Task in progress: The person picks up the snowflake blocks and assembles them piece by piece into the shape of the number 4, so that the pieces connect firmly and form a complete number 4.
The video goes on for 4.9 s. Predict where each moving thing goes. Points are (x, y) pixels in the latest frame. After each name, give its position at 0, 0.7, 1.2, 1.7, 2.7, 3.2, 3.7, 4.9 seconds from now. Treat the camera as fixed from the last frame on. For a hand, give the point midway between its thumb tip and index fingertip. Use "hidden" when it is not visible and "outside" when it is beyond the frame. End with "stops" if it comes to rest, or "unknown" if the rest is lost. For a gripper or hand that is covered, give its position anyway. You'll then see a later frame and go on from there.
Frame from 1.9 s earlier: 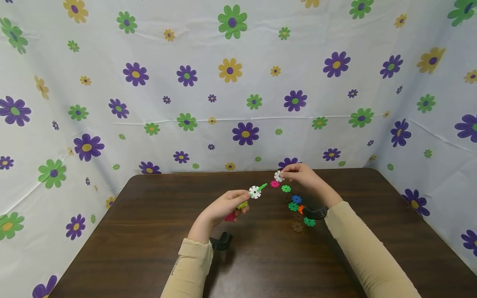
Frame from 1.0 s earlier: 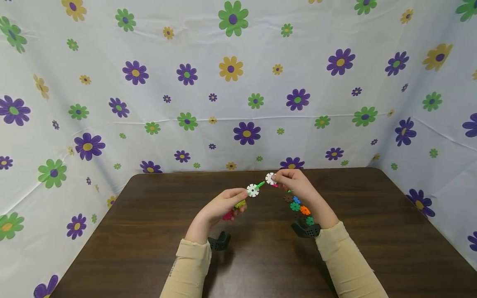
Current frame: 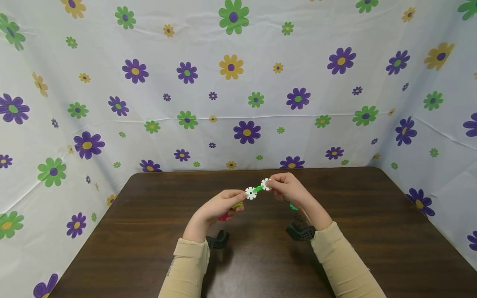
snowflake block chain with pink, yellow, white and green pieces: (238, 204) (239, 206) (239, 216) (241, 183) (236, 170) (236, 170) (235, 169) (229, 168)
white snowflake block: (266, 184) (268, 191) (274, 216) (264, 212) (242, 203) (237, 204) (235, 204) (232, 201)
left hand: (245, 201) (246, 197) (248, 203) (221, 170) (241, 173) (239, 174) (236, 174) (229, 172)
right hand: (270, 188) (269, 195) (262, 219) (260, 198) (239, 200) (239, 204) (238, 207) (276, 190)

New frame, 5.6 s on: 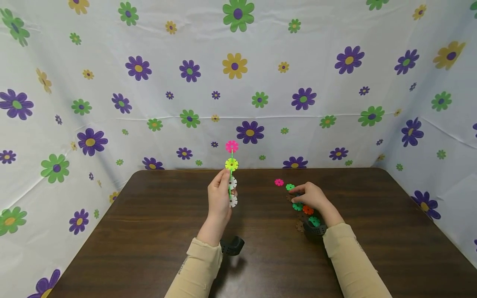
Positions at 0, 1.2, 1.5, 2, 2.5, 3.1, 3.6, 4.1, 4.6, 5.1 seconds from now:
snowflake block chain with pink, yellow, white and green pieces: (231, 167) (234, 168) (235, 169) (236, 170) (239, 170) (242, 170) (243, 171) (236, 169) (234, 168) (232, 167)
brown snowflake block: (291, 197) (280, 189) (252, 199) (242, 197) (243, 195) (243, 195) (243, 196) (242, 194) stops
left hand: (231, 171) (234, 173) (235, 174) (236, 174) (238, 173) (240, 174) (242, 174) (236, 172) (233, 171) (232, 170)
right hand: (292, 198) (276, 187) (253, 195) (247, 196) (246, 197) (246, 199) (247, 201) (251, 192) (275, 178) (280, 180)

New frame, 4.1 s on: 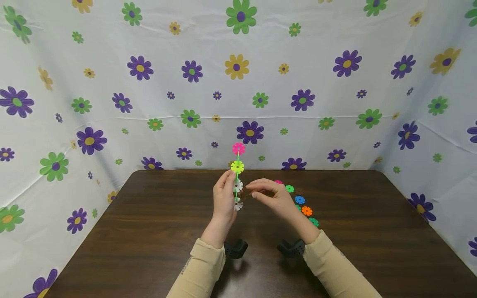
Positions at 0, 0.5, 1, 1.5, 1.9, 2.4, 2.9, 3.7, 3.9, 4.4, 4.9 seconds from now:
pink snowflake block: (278, 182) (278, 182) (278, 182) (278, 184) (279, 184) (271, 178) (260, 185) (250, 189) (250, 189) (246, 189) (245, 190)
right hand: (251, 193) (274, 179) (279, 181) (278, 183) (279, 184) (272, 177) (262, 181) (253, 186) (253, 186) (249, 188) (247, 189)

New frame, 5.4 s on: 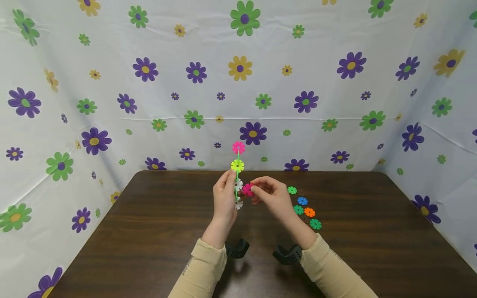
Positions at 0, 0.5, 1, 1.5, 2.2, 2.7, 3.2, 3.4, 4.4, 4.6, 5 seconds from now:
light green snowflake block: (292, 190) (292, 190) (292, 190) (293, 191) (295, 192) (280, 177) (266, 176) (263, 178) (256, 185) stops
right hand: (251, 187) (271, 183) (288, 185) (292, 189) (294, 190) (278, 175) (265, 174) (264, 175) (258, 185) stops

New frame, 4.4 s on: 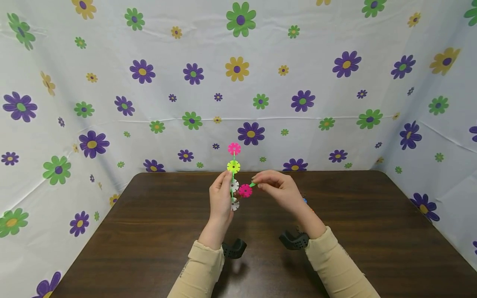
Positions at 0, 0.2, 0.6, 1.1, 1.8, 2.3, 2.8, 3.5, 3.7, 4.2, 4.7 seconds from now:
dark green snowflake block: (315, 223) (315, 223) (315, 223) (315, 223) (315, 223) (315, 223) (315, 223) (315, 223) (315, 223) (316, 224) (298, 199)
right hand: (256, 185) (256, 186) (256, 188) (250, 177) (250, 177) (264, 172) (301, 201) (317, 226) (315, 227) (317, 226) (297, 197)

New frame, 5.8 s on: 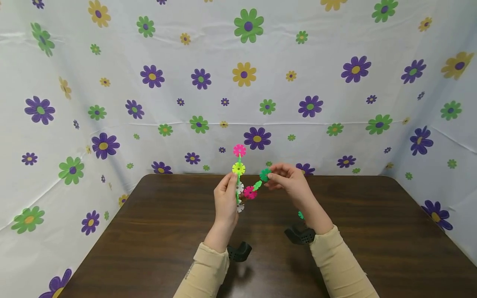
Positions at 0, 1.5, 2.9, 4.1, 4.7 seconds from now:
dark brown snowflake block: (311, 198) (311, 198) (311, 198) (312, 195) (284, 168)
right hand: (269, 174) (260, 176) (308, 193) (312, 195) (285, 167)

